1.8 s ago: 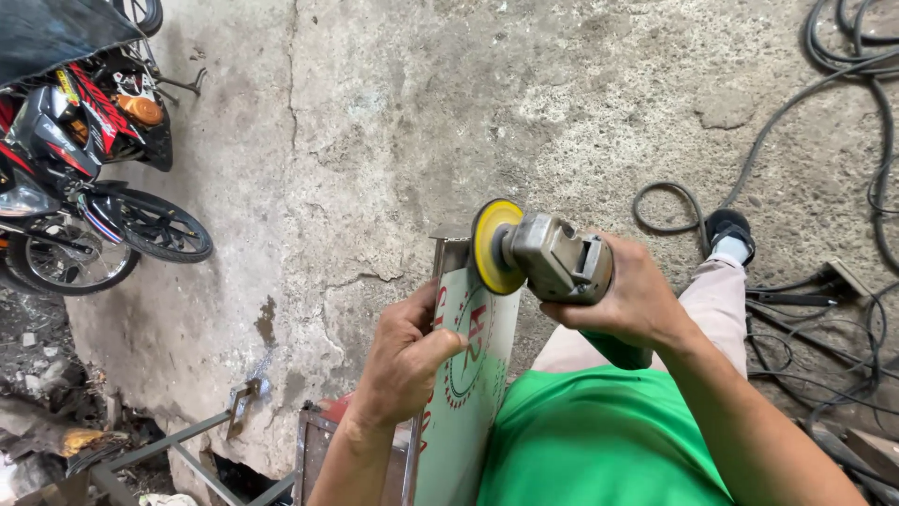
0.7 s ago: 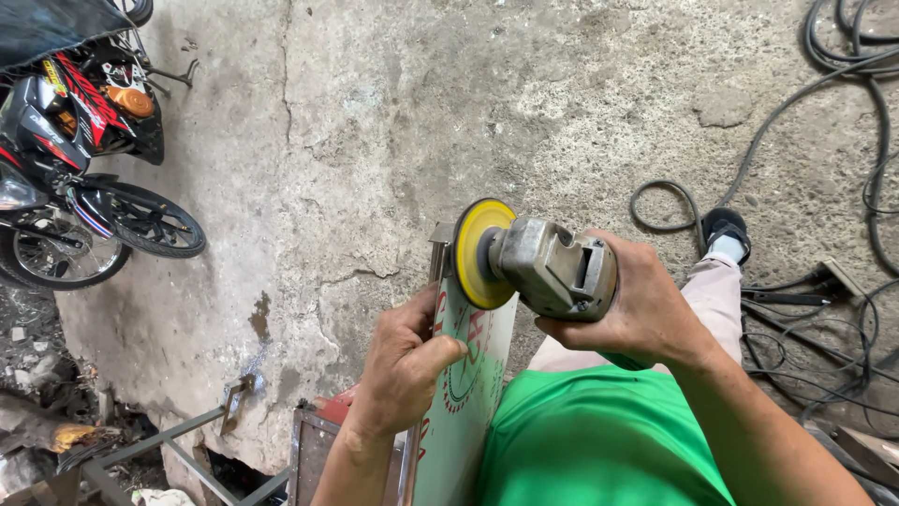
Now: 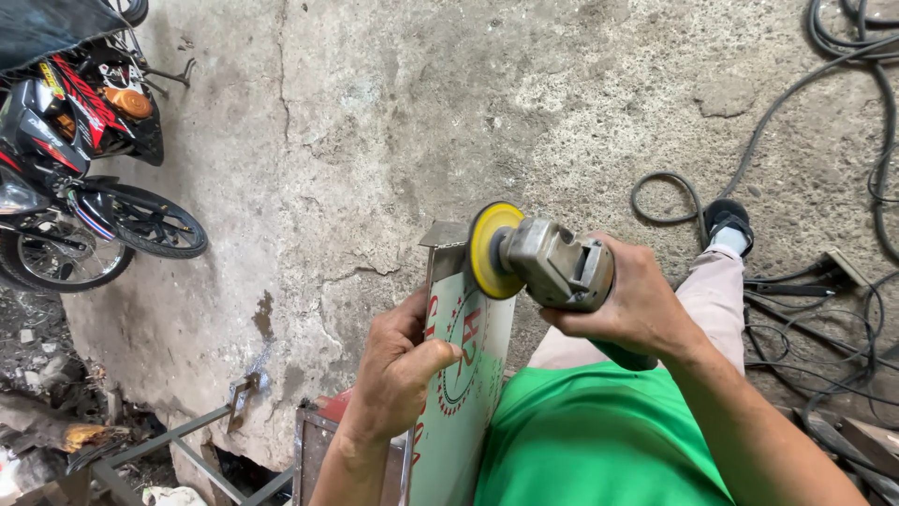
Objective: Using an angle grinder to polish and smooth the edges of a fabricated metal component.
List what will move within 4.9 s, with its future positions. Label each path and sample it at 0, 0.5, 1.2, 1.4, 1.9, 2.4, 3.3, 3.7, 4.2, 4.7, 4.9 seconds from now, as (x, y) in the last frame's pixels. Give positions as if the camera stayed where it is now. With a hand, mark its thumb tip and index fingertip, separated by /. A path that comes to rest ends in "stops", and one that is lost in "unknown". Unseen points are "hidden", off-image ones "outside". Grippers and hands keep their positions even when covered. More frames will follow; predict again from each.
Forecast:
folded steel panel with printed film: (454, 382) (453, 381) (445, 381) (448, 385) (468, 370) (474, 374) (471, 383) stops
left hand: (447, 352)/(473, 313) (446, 350)/(473, 312) (446, 351)/(477, 301) (447, 352)/(477, 313) (459, 336)/(481, 325) (460, 337)/(482, 329) (461, 335)/(483, 328) (460, 337)/(483, 326) (459, 338)/(481, 325) (457, 341)/(482, 324) (453, 341)/(477, 333)
right hand: (552, 318)/(565, 271) (547, 319)/(562, 279) (545, 319)/(554, 273) (546, 317)/(557, 272) (550, 312)/(574, 277) (542, 313)/(563, 275) (536, 309)/(551, 276) (529, 312)/(545, 279) (522, 320)/(538, 284) (523, 320)/(543, 283) (537, 308)/(551, 276)

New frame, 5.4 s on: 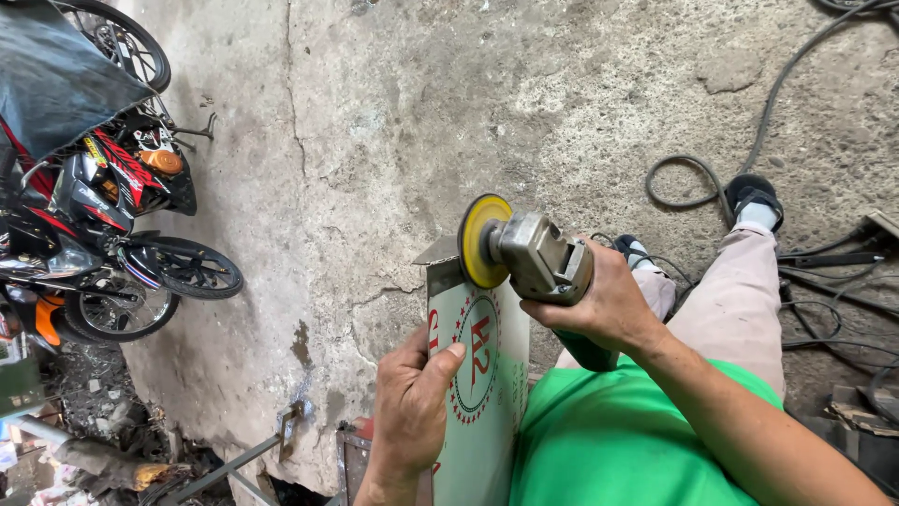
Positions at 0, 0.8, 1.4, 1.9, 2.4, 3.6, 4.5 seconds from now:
angle grinder with yellow disc: (542, 260) (554, 265) (550, 265) (545, 273) (576, 265) (565, 272) (559, 268)
left hand: (453, 350)/(476, 346) (452, 355)/(472, 330) (451, 356)/(472, 339) (451, 359)/(473, 340) (442, 364)/(464, 350) (445, 371)/(469, 350) (448, 373)/(471, 349)
right hand: (532, 311)/(548, 271) (543, 308)/(560, 273) (544, 312)/(556, 276) (542, 320)/(551, 281) (573, 301)/(582, 271) (565, 311)/(573, 277) (555, 313)/(566, 279)

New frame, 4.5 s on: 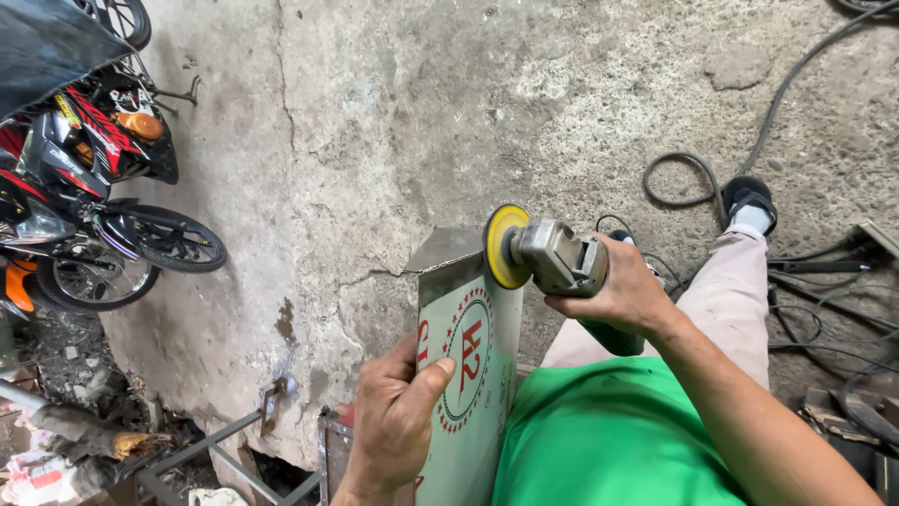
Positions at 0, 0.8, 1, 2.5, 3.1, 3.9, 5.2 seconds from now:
angle grinder with yellow disc: (560, 260) (566, 262) (553, 264) (517, 275) (574, 250) stops
left hand: (442, 370)/(467, 345) (445, 367)/(470, 340) (442, 366)/(470, 344) (443, 370)/(468, 361) (440, 371)/(460, 362) (440, 392)/(462, 316) (454, 392)/(487, 325)
right hand: (555, 306)/(567, 272) (558, 308)/(564, 273) (549, 312)/(561, 274) (517, 331)/(529, 284) (564, 284)/(577, 261) (564, 275)/(571, 261) (566, 287)/(569, 261)

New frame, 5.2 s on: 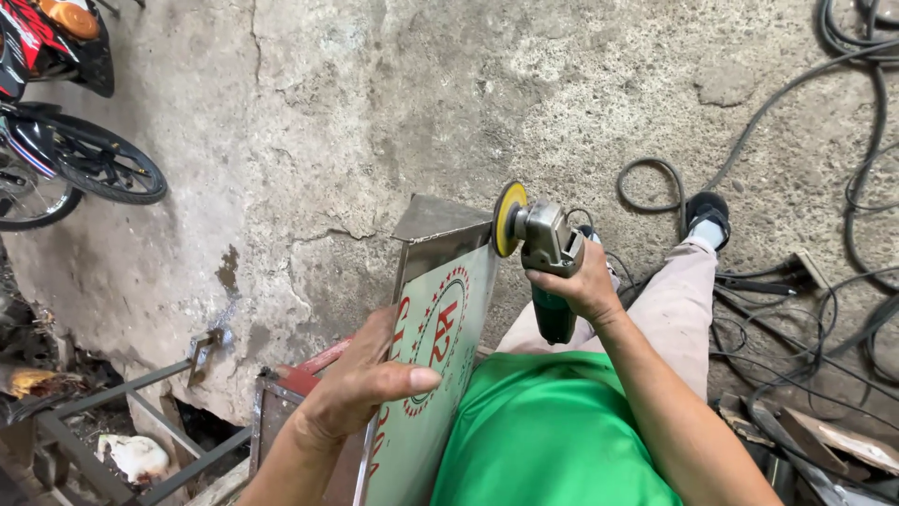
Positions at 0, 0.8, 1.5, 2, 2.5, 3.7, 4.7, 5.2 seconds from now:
angle grinder with yellow disc: (549, 245) (540, 259) (552, 249) (553, 248) (549, 247) (553, 254) (543, 267) (564, 256)
folded steel panel with printed film: (427, 370) (413, 378) (416, 381) (404, 388) (399, 389) (425, 370) (406, 383) (435, 370)
right hand: (536, 280)/(542, 254) (525, 302)/(529, 248) (534, 289)/(553, 258) (536, 291)/(548, 258) (533, 300)/(545, 260) (543, 302)/(552, 271) (535, 324)/(530, 267) (556, 292)/(564, 267)

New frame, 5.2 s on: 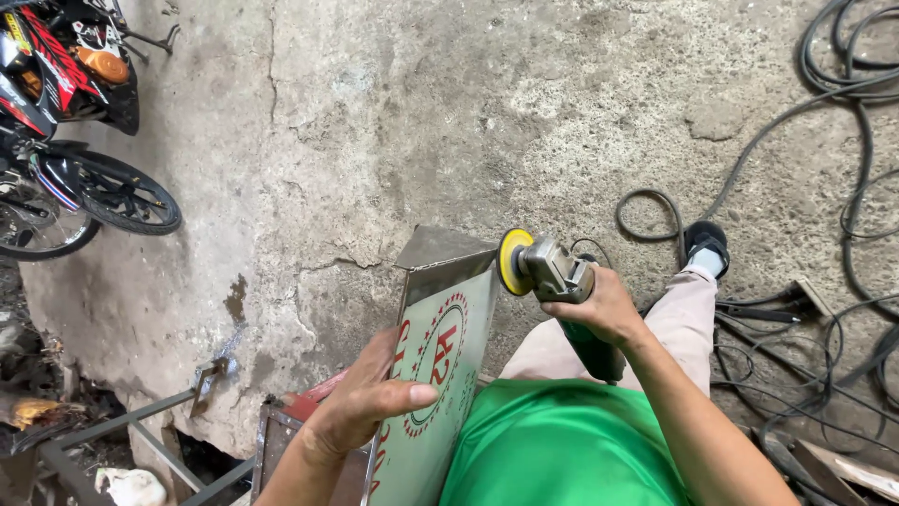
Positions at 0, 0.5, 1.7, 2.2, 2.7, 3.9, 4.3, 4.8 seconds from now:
angle grinder with yellow disc: (558, 275) (551, 278) (550, 280) (551, 286) (549, 286) (540, 299) (549, 282) (534, 293)
folded steel panel with printed film: (433, 382) (423, 385) (415, 386) (415, 389) (410, 392) (412, 398) (434, 389) (433, 392)
right hand: (550, 310)/(558, 285) (544, 323)/(549, 291) (540, 327)/(545, 295) (543, 334)/(549, 298) (544, 342)/(546, 298) (534, 353)/(530, 298) (543, 322)/(554, 297) (532, 339)/(536, 302)

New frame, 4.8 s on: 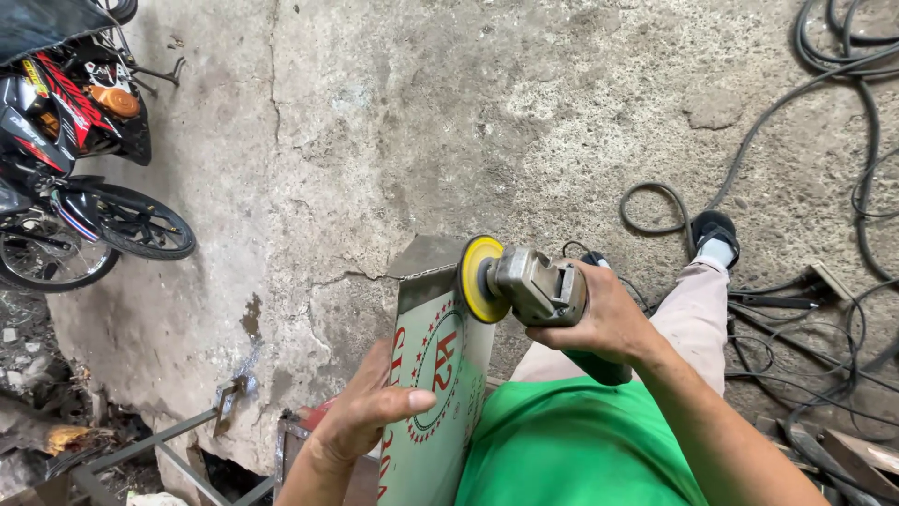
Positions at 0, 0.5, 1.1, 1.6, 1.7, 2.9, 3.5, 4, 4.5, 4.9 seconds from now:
angle grinder with yellow disc: (538, 288) (537, 283) (533, 277) (526, 282) (529, 282) (545, 282) (540, 279) (539, 278) (514, 290) (537, 276)
folded steel panel with printed film: (435, 389) (436, 389) (446, 384) (451, 387) (450, 388) (452, 386) (451, 387) (452, 391) (455, 399) (451, 391)
left hand: (421, 407)/(458, 323) (422, 408)/(453, 317) (426, 401)/(455, 321) (431, 402)/(455, 320) (432, 405)/(460, 320) (425, 411)/(440, 316) (428, 412)/(448, 318) (433, 413)/(453, 319) (439, 409)/(466, 319) (429, 410)/(449, 318)
right hand: (538, 334)/(542, 297) (535, 332)/(542, 294) (518, 322)/(534, 280) (512, 331)/(528, 286) (513, 329)/(529, 286) (532, 316)/(551, 289) (526, 319)/(543, 288) (525, 321)/(545, 289) (506, 345)/(521, 298) (525, 318)/(542, 283)

